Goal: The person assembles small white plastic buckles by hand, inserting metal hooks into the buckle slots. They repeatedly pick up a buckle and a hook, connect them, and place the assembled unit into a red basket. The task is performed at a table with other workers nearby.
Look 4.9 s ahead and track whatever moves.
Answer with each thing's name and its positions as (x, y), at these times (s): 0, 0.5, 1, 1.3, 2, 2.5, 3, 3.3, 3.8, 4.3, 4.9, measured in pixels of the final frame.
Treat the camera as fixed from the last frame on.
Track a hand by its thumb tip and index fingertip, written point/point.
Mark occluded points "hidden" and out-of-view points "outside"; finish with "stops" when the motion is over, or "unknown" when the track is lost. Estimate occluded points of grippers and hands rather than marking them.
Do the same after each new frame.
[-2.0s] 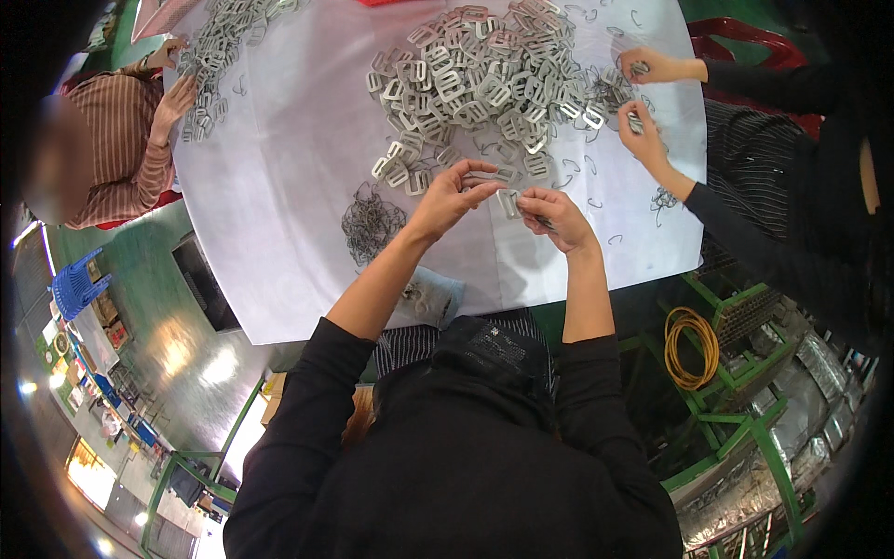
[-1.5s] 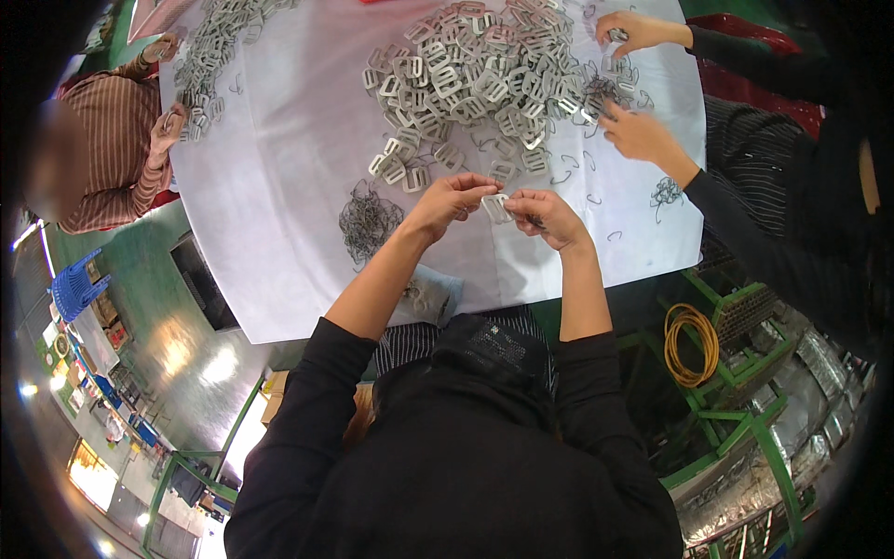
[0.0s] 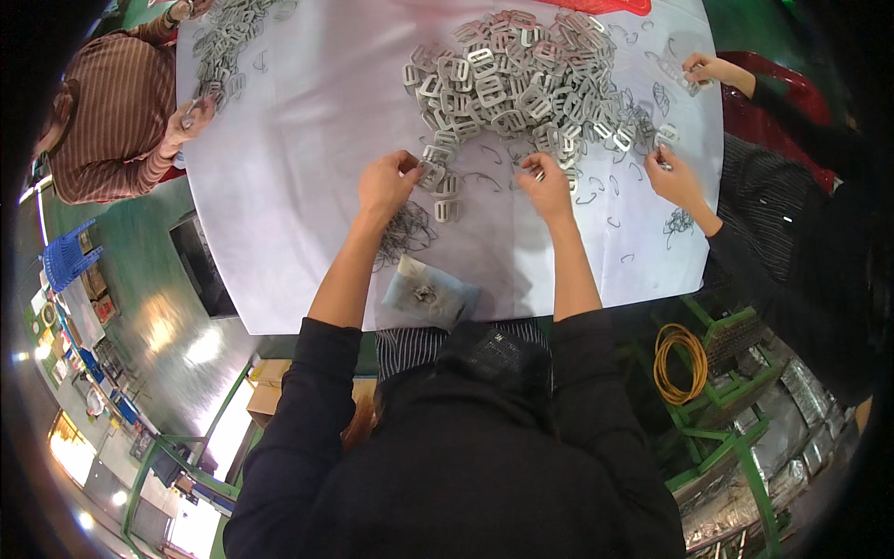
bunch of white buckles: (535, 173) (447, 145) (485, 156) (507, 158) (480, 189) (500, 187) (491, 164) (527, 157) outside hidden hidden
bunch of white buckles: (426, 172) (382, 166) (382, 169) (356, 173) (408, 177) (403, 192) (424, 158) (439, 136) hidden hidden hidden
left hand: (416, 167)/(411, 162) (374, 164)/(375, 164) (375, 168)/(377, 170) (357, 146)/(370, 152) (421, 182)/(414, 174) (427, 166)/(427, 173) (473, 157)/(474, 150) (465, 150)/(476, 105) outside (416, 64)/(407, 57) (424, 54)/(427, 54)
right hand: (514, 173)/(523, 171) (440, 164)/(448, 149) (484, 161)/(497, 167) (504, 165)/(516, 171) (481, 209)/(486, 182) (504, 189)/(507, 197) (499, 156)/(507, 161) (509, 134)/(505, 139) outside (447, 73)/(444, 62) (523, 91)/(519, 84)

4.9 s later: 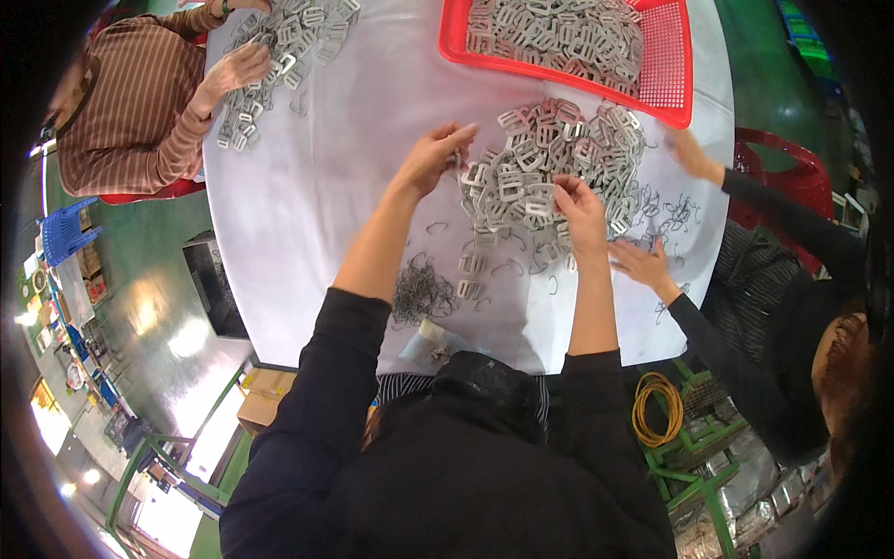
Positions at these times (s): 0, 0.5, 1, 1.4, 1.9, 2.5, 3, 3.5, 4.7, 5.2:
bunch of white buckles: (458, 158) (411, 144) (453, 171) (456, 163) (460, 153) (446, 183) (436, 189) hidden hidden hidden
bunch of white buckles: (542, 196) (479, 168) (531, 184) (554, 195) (538, 169) (541, 195) (570, 234) (582, 88) hidden hidden
bunch of white buckles: hidden hidden hidden hidden hidden hidden hidden hidden (515, 250) (500, 160)
left hand: (473, 140)/(474, 137) (421, 144)/(415, 147) (471, 174)/(466, 162) (456, 172)/(449, 164) (468, 155)/(473, 150) (446, 177)/(449, 168) (447, 171)/(458, 169) (528, 61)/(523, 74) (421, 173)/(436, 182) (447, 174)/(439, 169)
right hand: (557, 189)/(554, 179) (466, 173)/(478, 167) (540, 189)/(541, 183) (545, 195)/(550, 189) (530, 174)/(540, 162) (543, 193)/(552, 190) (555, 208)/(554, 215) (592, 83)/(586, 92) (508, 252)/(521, 242) (487, 169)/(505, 153)

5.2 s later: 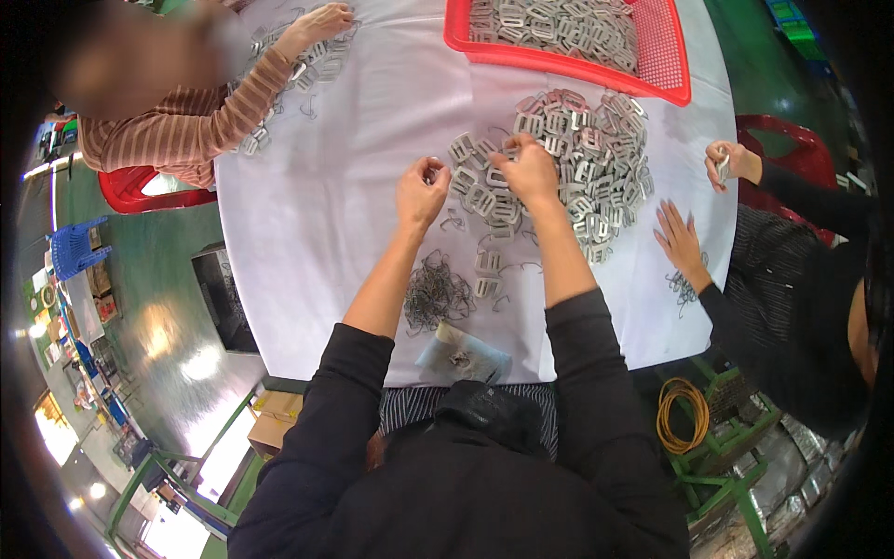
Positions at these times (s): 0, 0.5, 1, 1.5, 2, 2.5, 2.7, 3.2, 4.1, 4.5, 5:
bunch of white buckles: (430, 175) (435, 171) (433, 179) (469, 183) (468, 207) (422, 218) (402, 236) (380, 249) (502, 164) (524, 152) hidden
bunch of white buckles: (508, 154) (508, 167) (549, 226) (549, 243) (587, 267) (524, 247) (488, 258) (433, 286) hidden hidden (547, 183)
left hand: (457, 169)/(448, 165) (445, 155)/(431, 151) (429, 183)/(428, 179) (474, 192)/(461, 188) (478, 205)/(466, 205) (417, 204)/(417, 210) (393, 223)/(398, 226) (371, 252)/(375, 238) (506, 171)/(502, 176) (519, 139)/(506, 150) (546, 36)/(528, 14)
right hand: (496, 163)/(513, 147) (510, 178)/(514, 176) (556, 224)/(556, 220) (564, 244)/(564, 243) (590, 249)/(582, 246) (535, 228)/(530, 224) (463, 265)/(458, 236) (417, 260)/(409, 261) (535, 154)/(535, 149) (551, 163)/(554, 158) (539, 182)/(542, 180)

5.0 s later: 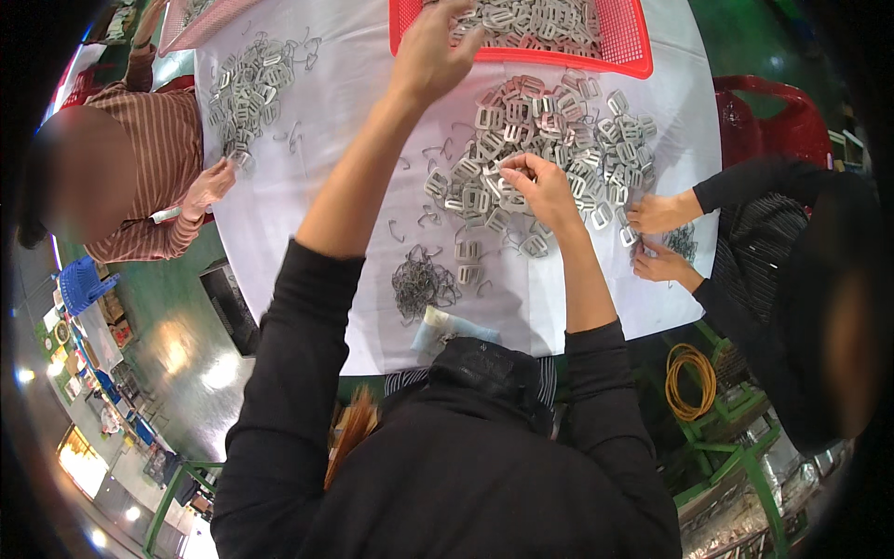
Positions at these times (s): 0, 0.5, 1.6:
bunch of white buckles: (511, 173) (503, 208) (553, 292)
white plastic buckle: hidden (469, 203) (420, 250)
left hand: (485, 34)/(469, 13) (465, 205)/(465, 195) (429, 232)/(429, 232)
right hand: (502, 174)/(507, 170) (497, 186)/(498, 188) (544, 266)/(534, 259)

